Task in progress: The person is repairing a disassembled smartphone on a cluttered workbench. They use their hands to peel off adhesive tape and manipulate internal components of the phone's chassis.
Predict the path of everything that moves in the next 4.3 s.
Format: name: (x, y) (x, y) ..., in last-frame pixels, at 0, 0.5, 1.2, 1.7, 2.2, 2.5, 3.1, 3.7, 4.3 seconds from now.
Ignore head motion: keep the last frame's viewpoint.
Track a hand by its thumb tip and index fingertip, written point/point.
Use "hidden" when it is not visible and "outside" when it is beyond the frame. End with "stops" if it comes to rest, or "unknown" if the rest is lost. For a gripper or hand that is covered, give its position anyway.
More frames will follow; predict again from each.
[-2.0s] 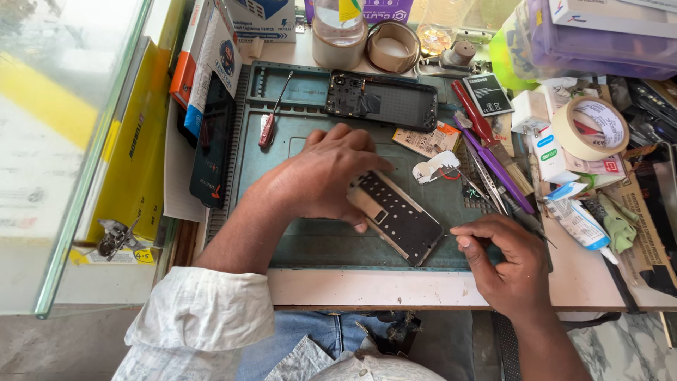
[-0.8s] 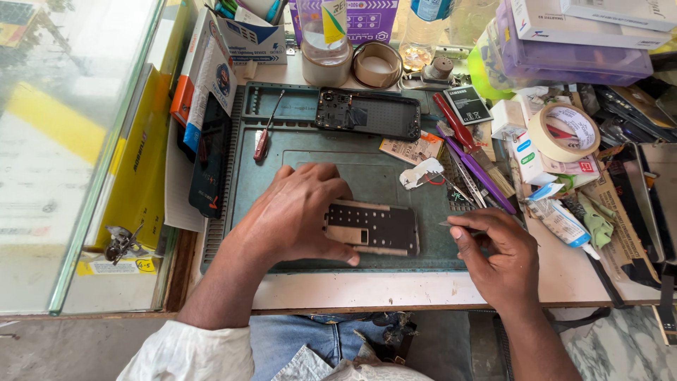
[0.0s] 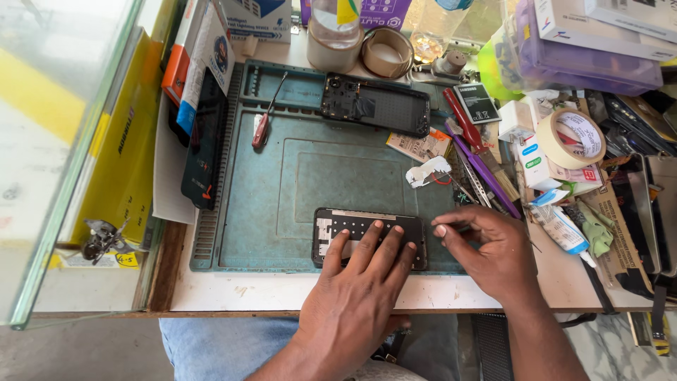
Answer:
small thin metal blade: (431, 226) (426, 223) (427, 229) (427, 221) (431, 248) (428, 248) (427, 255) (426, 245) (424, 249)
left hand: (408, 330)/(409, 242) (400, 324)/(406, 243) (399, 325)/(407, 242) stops
right hand: (442, 231)/(438, 221) (435, 225)/(436, 215) (442, 232)/(439, 224) (439, 223)/(438, 214) (440, 252)/(440, 241) (436, 251)/(436, 241) (437, 258)/(435, 248) (437, 248)/(435, 238) (436, 253)/(432, 241)

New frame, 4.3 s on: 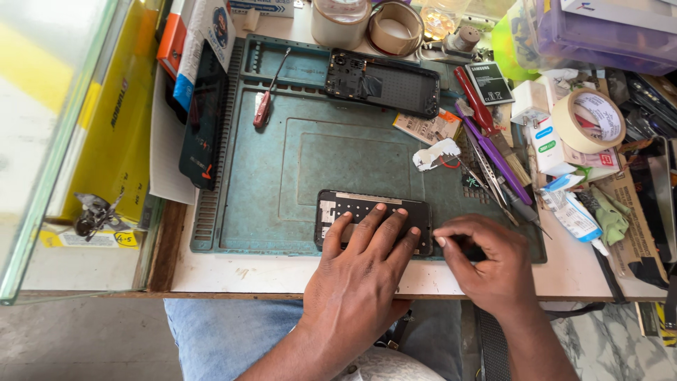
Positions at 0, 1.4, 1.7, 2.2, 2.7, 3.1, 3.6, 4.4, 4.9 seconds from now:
small thin metal blade: (432, 236) (433, 201) hidden hidden hidden hidden hidden hidden hidden
left hand: (400, 310)/(415, 229) (403, 329)/(406, 238) (397, 308)/(411, 236) (395, 309)/(409, 238) (396, 309)/(409, 238) (395, 310)/(410, 238) (364, 300)/(341, 233) (369, 316)/(349, 243) (365, 319)/(348, 252)
right hand: (443, 240)/(440, 228) (443, 210)/(445, 197) (421, 209)/(430, 213) (418, 208)/(426, 215) (419, 208)/(430, 219) (435, 210)/(443, 220) (422, 214)/(425, 209) (337, 198)/(348, 199) (332, 195)/(342, 198)

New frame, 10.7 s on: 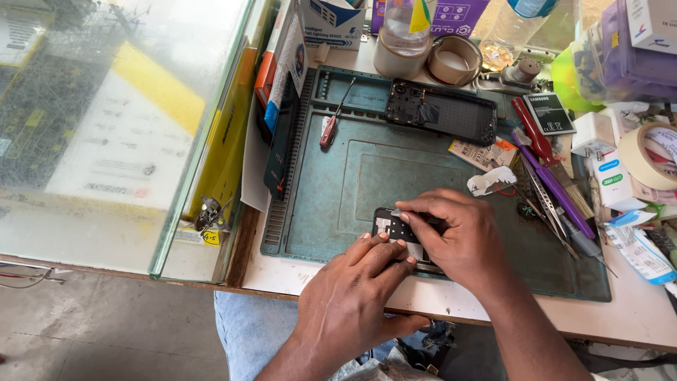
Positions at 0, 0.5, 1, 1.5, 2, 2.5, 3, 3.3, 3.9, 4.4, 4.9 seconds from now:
left hand: (421, 327)/(407, 259) (425, 326)/(407, 257) (422, 325)/(407, 257) (423, 327)/(403, 269) (420, 326)/(402, 270) (421, 329)/(402, 269) (418, 327)/(402, 271) (417, 328)/(398, 273) (420, 329)/(401, 269) stops
right hand: (406, 216)/(401, 203) (397, 211)/(401, 209) (400, 211)/(404, 207) (391, 212)/(399, 211) (389, 213)/(394, 206) (389, 211)/(394, 208) (388, 216)/(397, 217) (388, 222)/(389, 215) stops

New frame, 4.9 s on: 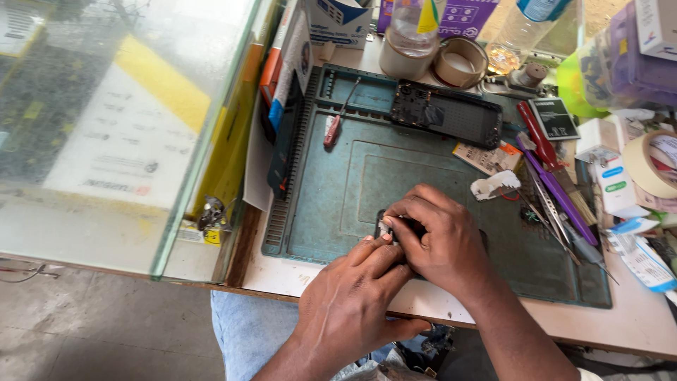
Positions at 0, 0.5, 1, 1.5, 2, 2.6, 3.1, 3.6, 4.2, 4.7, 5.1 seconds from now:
left hand: (423, 332)/(407, 273) (421, 332)/(405, 273) (420, 333)/(403, 275) (420, 329)/(402, 266) (422, 330)/(407, 260) stops

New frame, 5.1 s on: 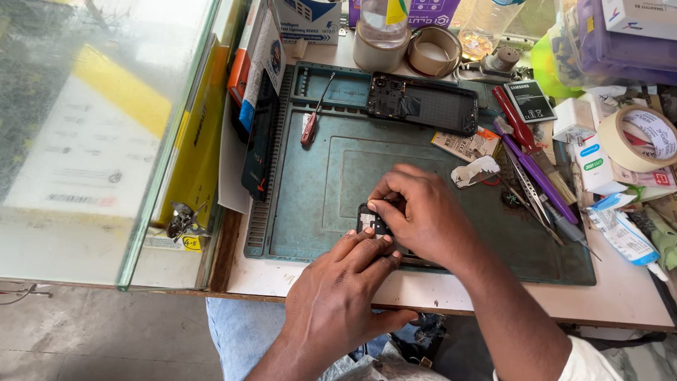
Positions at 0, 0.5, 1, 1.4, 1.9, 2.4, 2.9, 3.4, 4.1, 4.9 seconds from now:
left hand: (406, 319)/(393, 255) (404, 322)/(391, 256) (389, 320)/(375, 262) (386, 317)/(359, 258) (387, 318)/(360, 257) (389, 318)/(360, 257) (387, 318)/(357, 256) (387, 316)/(358, 261) stops
right hand: (373, 207)/(380, 204) (374, 208)/(379, 204) (376, 221)/(381, 216) (364, 230)/(368, 225) (363, 224)/(367, 221) (371, 215)/(371, 211) (367, 215)/(368, 214) (368, 213)/(370, 212) (370, 225)/(372, 223) (369, 234)/(370, 226)

